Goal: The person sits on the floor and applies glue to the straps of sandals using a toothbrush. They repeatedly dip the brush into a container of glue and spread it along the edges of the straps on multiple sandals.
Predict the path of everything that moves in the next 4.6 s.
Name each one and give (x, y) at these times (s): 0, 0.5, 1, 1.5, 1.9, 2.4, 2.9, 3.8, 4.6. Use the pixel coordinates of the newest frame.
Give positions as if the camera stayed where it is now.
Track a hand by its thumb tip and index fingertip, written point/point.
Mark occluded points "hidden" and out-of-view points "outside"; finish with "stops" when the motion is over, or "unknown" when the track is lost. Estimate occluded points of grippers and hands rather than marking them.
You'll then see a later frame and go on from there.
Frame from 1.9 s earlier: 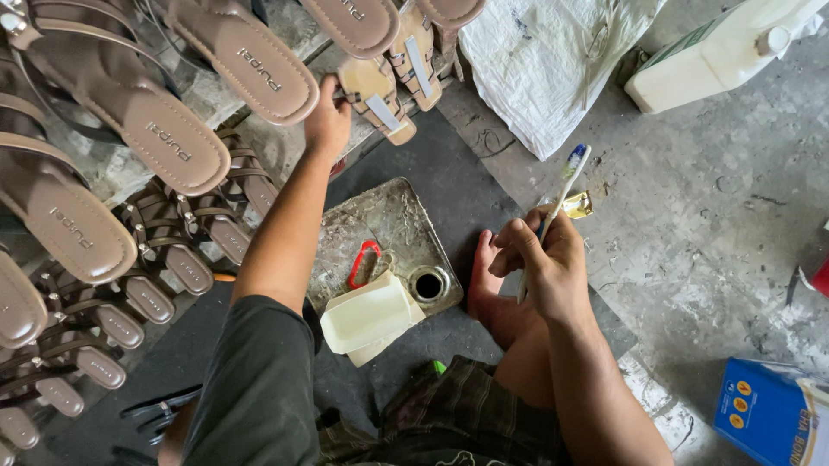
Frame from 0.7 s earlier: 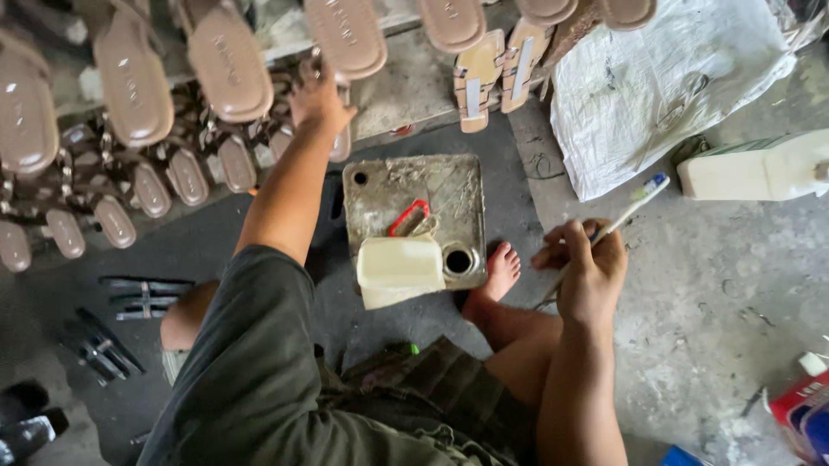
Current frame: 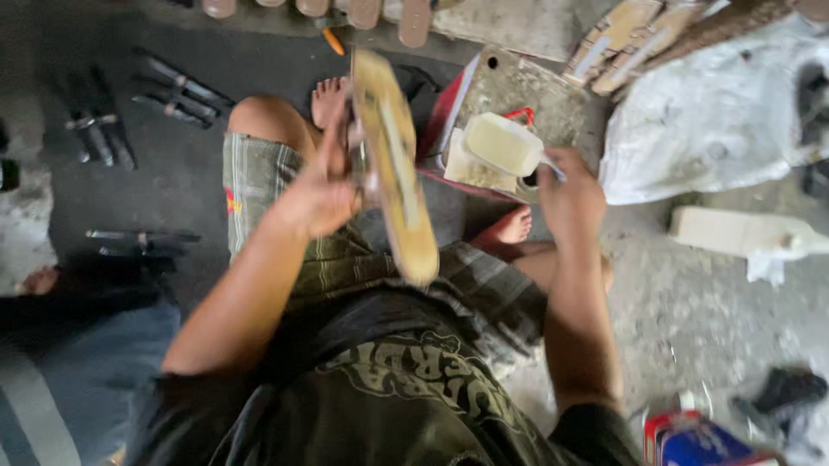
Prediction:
white and blue toothbrush: (552, 166) (543, 184) (513, 246) (515, 269) (509, 298) (512, 300) (526, 289) (526, 292) (515, 307)
tan strappy sandal: (391, 166) (414, 240) (454, 220) (462, 219) (466, 226) (474, 237) (491, 286) (482, 297) (475, 309)
left hand: (352, 188)/(346, 96) (368, 183)/(403, 178) (468, 281)/(444, 212) (462, 288)/(464, 260) (467, 294)/(467, 271) (472, 311)/(475, 268) (476, 349)/(495, 260) (476, 353)/(498, 225) (455, 333)/(490, 218)
right hand: (550, 166)/(555, 155) (551, 198)/(551, 190) (520, 265)/(520, 251) (523, 282)/(527, 273) (508, 305)/(516, 297) (507, 307)/(515, 297) (532, 294)/(533, 285) (525, 294)/(534, 287) (516, 307)/(519, 301)

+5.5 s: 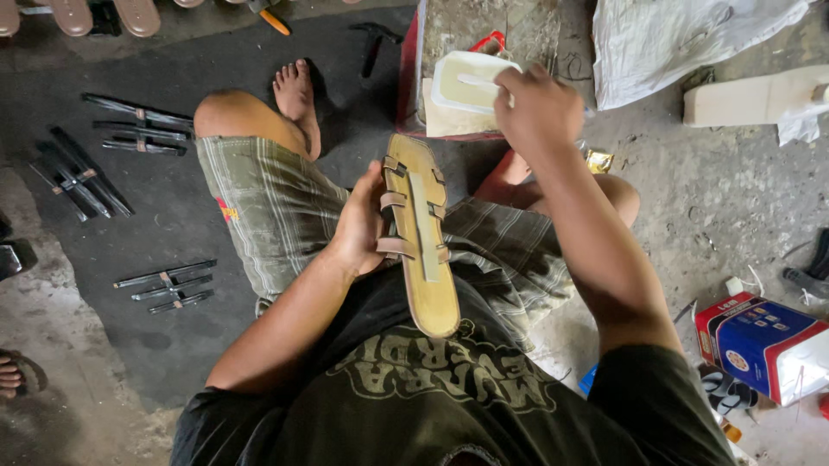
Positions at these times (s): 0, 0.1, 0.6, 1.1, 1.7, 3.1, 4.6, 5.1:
white and blue toothbrush: (500, 85) (513, 116) (504, 202) (505, 203) (505, 225) (475, 275) (498, 212) (506, 244)
tan strappy sandal: (418, 233) (418, 233) (454, 244) (454, 245) (448, 236) (411, 200) (442, 202) (428, 183)
left hand: (372, 164)/(413, 174) (376, 161)/(422, 176) (438, 204)/(437, 143) (443, 211)/(437, 144) (436, 199)/(424, 128) (358, 135)/(381, 88) (447, 261)/(392, 117) (440, 234)/(369, 98)
right hand: (506, 89)/(505, 86) (517, 116)/(519, 115) (504, 205)/(507, 196) (511, 199)/(514, 198) (508, 220)/(512, 214) (480, 266)/(483, 259) (501, 214)/(502, 205) (508, 242)/(509, 232)

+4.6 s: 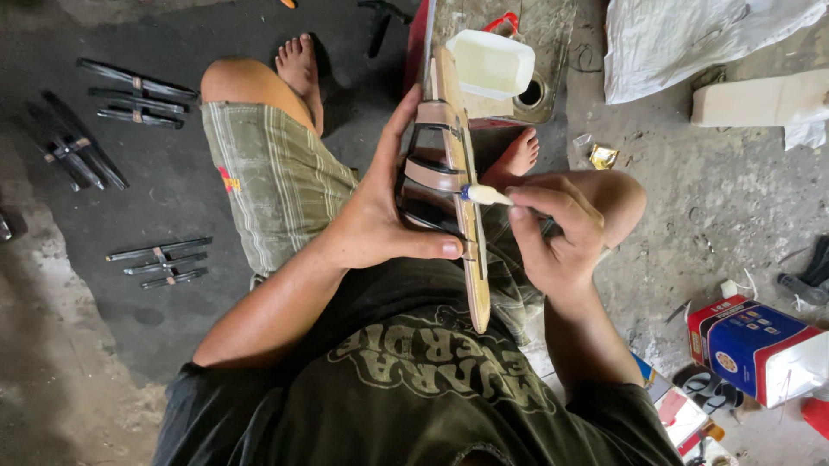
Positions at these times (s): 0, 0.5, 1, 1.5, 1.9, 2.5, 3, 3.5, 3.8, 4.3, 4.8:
white and blue toothbrush: (512, 201) (518, 235) (524, 240) (529, 254) (552, 223) (523, 78) (540, 137) (498, 200) (501, 218) (528, 168) (538, 137)
tan strappy sandal: (456, 188) (444, 167) (442, 166) (434, 150) (477, 136) (424, 129) (430, 148) (456, 150) (455, 143) (471, 166) (483, 185)
left hand: (459, 247)/(410, 96) (453, 220)/(387, 75) (456, 223)/(389, 80) (436, 195)/(373, 73) (448, 167)/(395, 61) (434, 165)/(407, 84) (424, 174)/(406, 165) (445, 198)/(443, 191) (444, 180)/(446, 166) (466, 205)/(457, 122) (478, 206)/(486, 106)
right hand: (514, 203)/(517, 194) (520, 232)/(522, 222) (533, 233)/(533, 224) (534, 251)/(537, 239) (516, 186)/(550, 190) (526, 85)/(523, 75) (548, 149)/(548, 139) (507, 202)/(503, 192) (502, 221)/(504, 212) (535, 180)/(537, 166) (543, 154)/(546, 138)

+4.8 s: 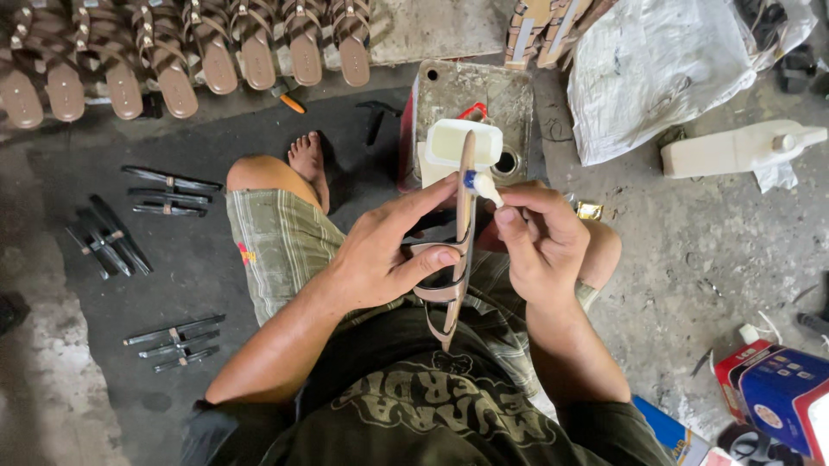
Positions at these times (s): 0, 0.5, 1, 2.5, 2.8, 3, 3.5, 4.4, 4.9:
white and blue toothbrush: (499, 201) (505, 216) (502, 247) (496, 207) (499, 173) (490, 149) (502, 199) (478, 265) (484, 255)
tan strappy sandal: (455, 242) (446, 260) (442, 256) (441, 252) (404, 225) (408, 238) (398, 211) (415, 210) (421, 214)
left hand: (453, 260)/(450, 180) (453, 253)/(445, 161) (446, 237)/(433, 148) (426, 217)/(421, 154) (366, 193)/(380, 162) (377, 208)/(392, 187) (374, 192)/(371, 157) (398, 204)/(392, 159) (408, 209)/(401, 161)
right hand: (505, 214)/(506, 201) (511, 220)/(512, 210) (502, 242)/(508, 240) (498, 214)/(498, 202) (509, 190)/(506, 184) (495, 154)/(492, 151) (512, 207)/(509, 198) (485, 267)/(485, 258) (489, 256)/(489, 246)

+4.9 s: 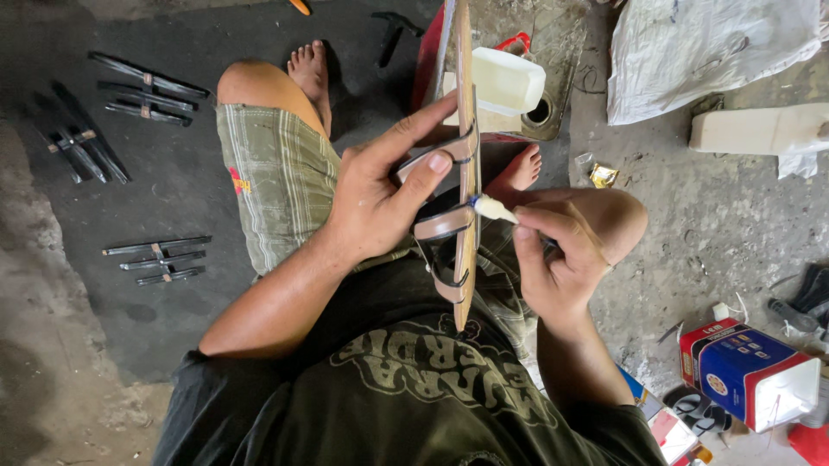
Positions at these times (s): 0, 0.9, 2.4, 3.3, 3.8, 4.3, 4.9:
white and blue toothbrush: (517, 220) (502, 254) (626, 76) (643, 29) (653, 44) (643, 28) (646, 34)
tan strappy sandal: (460, 166) (442, 172) (507, 193) outside outside outside outside
left hand: (446, 159)/(445, 96) (434, 140)/(430, 90) (420, 148)/(425, 77) outside outside outside outside
right hand: (521, 222)/(525, 211) (505, 249)/(509, 246) (589, 124)/(578, 112) (609, 25)/(616, 35) (613, 42)/(625, 54) (596, 33)/(607, 50) (601, 39)/(610, 54)

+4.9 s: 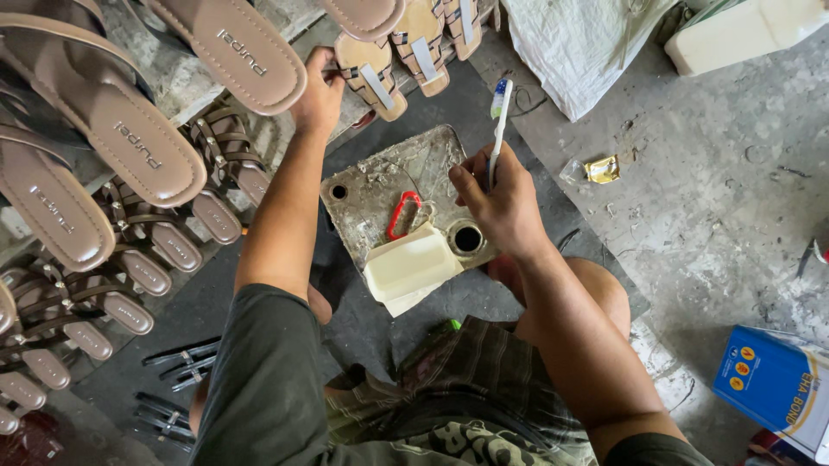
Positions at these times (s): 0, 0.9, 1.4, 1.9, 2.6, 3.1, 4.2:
white and blue toothbrush: (497, 137) (496, 136) (500, 132) (394, 306) (438, 250) (475, 314) outside
tan strappy sandal: hidden hidden (242, 167) (280, 345) outside outside outside
left hand: (344, 72)/(341, 55) (338, 87)/(327, 53) (271, 153)/(224, 129) (345, 407)/(269, 353) outside/(312, 418) outside outside
right hand: (457, 172)/(477, 175) (457, 171)/(477, 174) (459, 167)/(483, 168) (384, 380)/(395, 339) (444, 259)/(439, 245) (487, 326)/(480, 312) outside

